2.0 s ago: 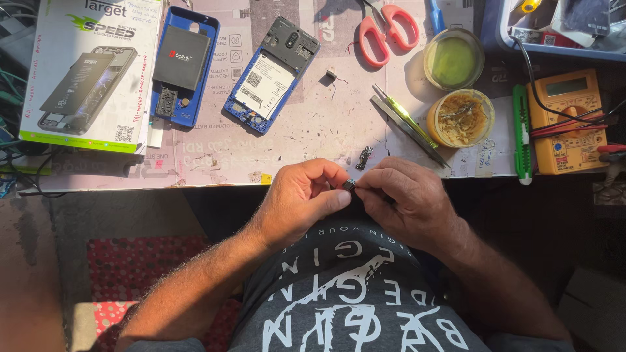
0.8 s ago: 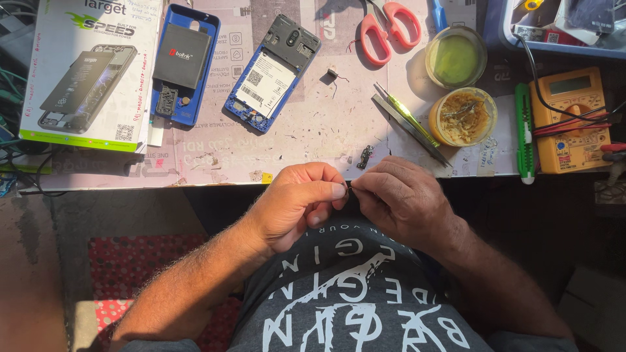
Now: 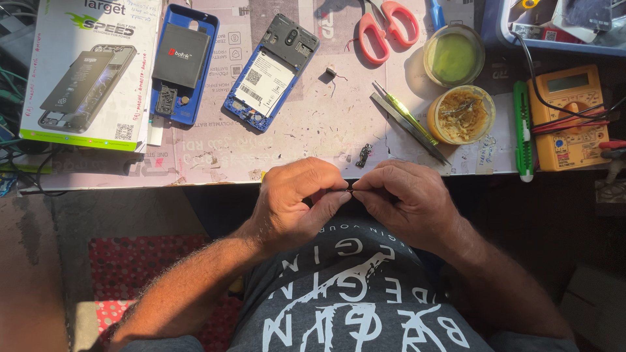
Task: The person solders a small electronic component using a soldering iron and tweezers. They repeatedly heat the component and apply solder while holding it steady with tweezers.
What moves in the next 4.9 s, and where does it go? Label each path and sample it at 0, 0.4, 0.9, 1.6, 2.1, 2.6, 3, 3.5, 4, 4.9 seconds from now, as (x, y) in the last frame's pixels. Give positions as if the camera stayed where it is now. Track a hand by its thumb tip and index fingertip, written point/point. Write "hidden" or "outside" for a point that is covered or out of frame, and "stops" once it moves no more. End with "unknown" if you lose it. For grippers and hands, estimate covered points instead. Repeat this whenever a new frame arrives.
left hand: (344, 198)/(339, 187) (338, 192)/(343, 189) (343, 201)/(346, 187) (333, 199)/(340, 196) (336, 192)/(340, 198) (336, 192)/(333, 195) (341, 194)/(340, 193) (345, 193)/(345, 191) (341, 190)/(345, 198) (340, 185)/(343, 192)
right hand: (355, 195)/(364, 186) (352, 194)/(360, 185) (362, 201)/(362, 199) (350, 202)/(355, 191) (353, 206)/(360, 174) (358, 202)/(363, 177) (368, 192)/(363, 181) (370, 189)/(361, 187) (358, 194)/(353, 188) (348, 192)/(356, 185)

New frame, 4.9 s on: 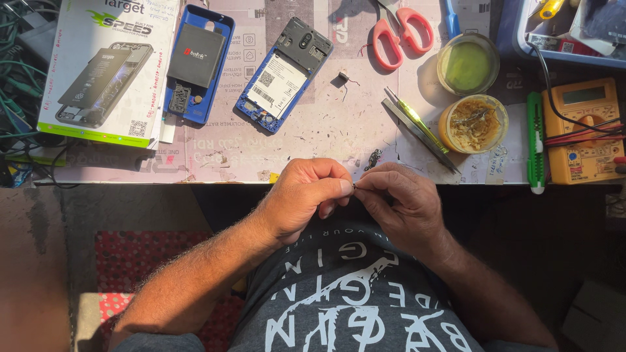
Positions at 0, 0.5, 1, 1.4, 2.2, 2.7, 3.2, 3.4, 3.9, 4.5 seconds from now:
small blue component with thin wires: hidden hidden (353, 186) (319, 174) (334, 155) (336, 153) (332, 150) (331, 150) (332, 150) hidden
left hand: (347, 187)/(350, 194) (347, 183)/(347, 191) (347, 182)/(346, 187) (342, 174)/(341, 179) (357, 154)/(353, 159) (353, 152)/(349, 157) (348, 151)/(344, 155) (346, 149)/(344, 154) (349, 149)/(346, 155) (345, 156)/(343, 157)
right hand: (354, 193)/(363, 187) (357, 191)/(361, 185) (355, 195)/(361, 183) (398, 187)/(413, 176) (371, 176)/(392, 136) (369, 168)/(389, 131) (362, 167)/(389, 130) (363, 167)/(387, 129) (376, 178)/(394, 150) outside

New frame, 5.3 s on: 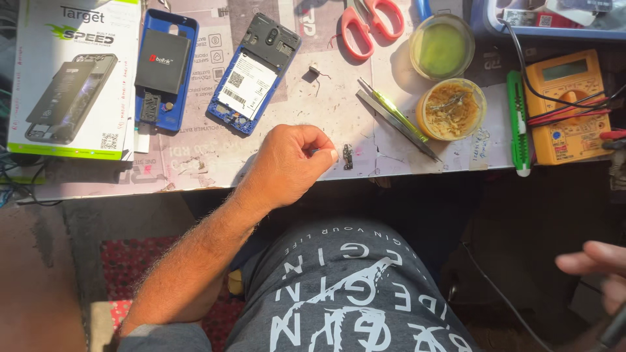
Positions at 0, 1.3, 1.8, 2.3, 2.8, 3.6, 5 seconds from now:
black-handled soldering iron: hidden (410, 187) (400, 190) (399, 187) (395, 192) stops

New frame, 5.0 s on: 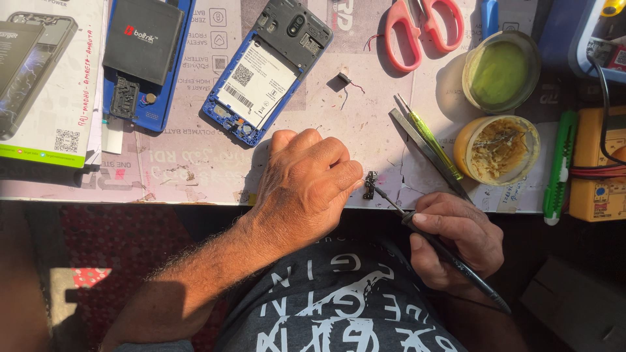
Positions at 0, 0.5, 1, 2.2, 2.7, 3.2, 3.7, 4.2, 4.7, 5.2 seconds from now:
small black circuit board: (370, 185) (370, 185) (370, 185) (370, 185) (370, 185) (368, 182) (366, 181) (367, 182) (378, 202) (378, 202)
black-handled soldering iron: (435, 242) (434, 241) (434, 240) (441, 239) (410, 205) (402, 201) (401, 200) (402, 198) (530, 294) (548, 327)
left hand: (358, 183)/(357, 181) (361, 183)/(357, 180) (360, 183)/(358, 179) (359, 182)/(355, 181) (357, 183)/(355, 178) (354, 182)/(352, 177) (355, 181)/(352, 175) (353, 187)/(355, 168) (390, 183)/(395, 183) (420, 173)/(431, 174)
right hand: (413, 232)/(421, 213) (412, 230)/(420, 212) (411, 230)/(419, 213) (423, 234)/(436, 212) (368, 205)/(393, 192) (364, 198)/(385, 185) (362, 199)/(384, 184) (363, 199)/(387, 186) (468, 275)/(525, 288) (488, 307)/(545, 322)

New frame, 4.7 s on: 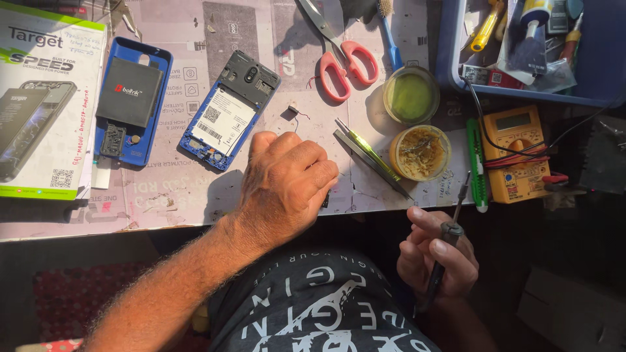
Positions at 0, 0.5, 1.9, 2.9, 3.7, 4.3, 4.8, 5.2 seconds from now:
black-handled soldering iron: (445, 246) (467, 274) (389, 211) (359, 201) (337, 192) (338, 189) (357, 202) (350, 200)
dark steel tweezers: (373, 163) (373, 163) (334, 192) (272, 169) (336, 179) (333, 178) (317, 161) (294, 174)
left hand: (330, 177)/(332, 176) (353, 169)/(362, 168) (338, 215)/(337, 192) (287, 182)/(283, 174) (294, 185)/(283, 181) (295, 189)/(289, 179) (285, 187)/(286, 175) (304, 190)/(303, 169)
right hand: (402, 244)/(438, 240) (423, 270)/(461, 268) (347, 204)/(379, 201) (328, 200)/(342, 191) (317, 189)/(322, 186) (316, 185)/(324, 184) (325, 210)/(340, 194) (317, 213)/(335, 193)

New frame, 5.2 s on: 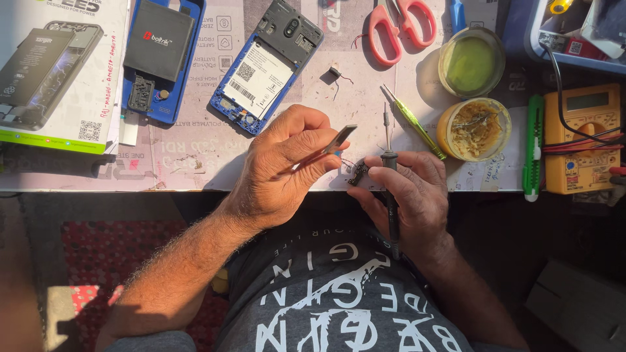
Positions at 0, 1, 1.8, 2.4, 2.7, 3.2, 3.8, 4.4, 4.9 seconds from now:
dark steel tweezers: (322, 150) (293, 134) (323, 139) (326, 141) (326, 139) (325, 140) (326, 142) (329, 139) (327, 136)
left hand: (344, 165)/(345, 142) (319, 154)/(311, 138) (344, 158)/(337, 146) (346, 159)/(341, 147) (345, 158)/(341, 146) (345, 158)/(339, 147) (344, 162)/(338, 149) (347, 158)/(342, 145) (346, 157)/(341, 144)

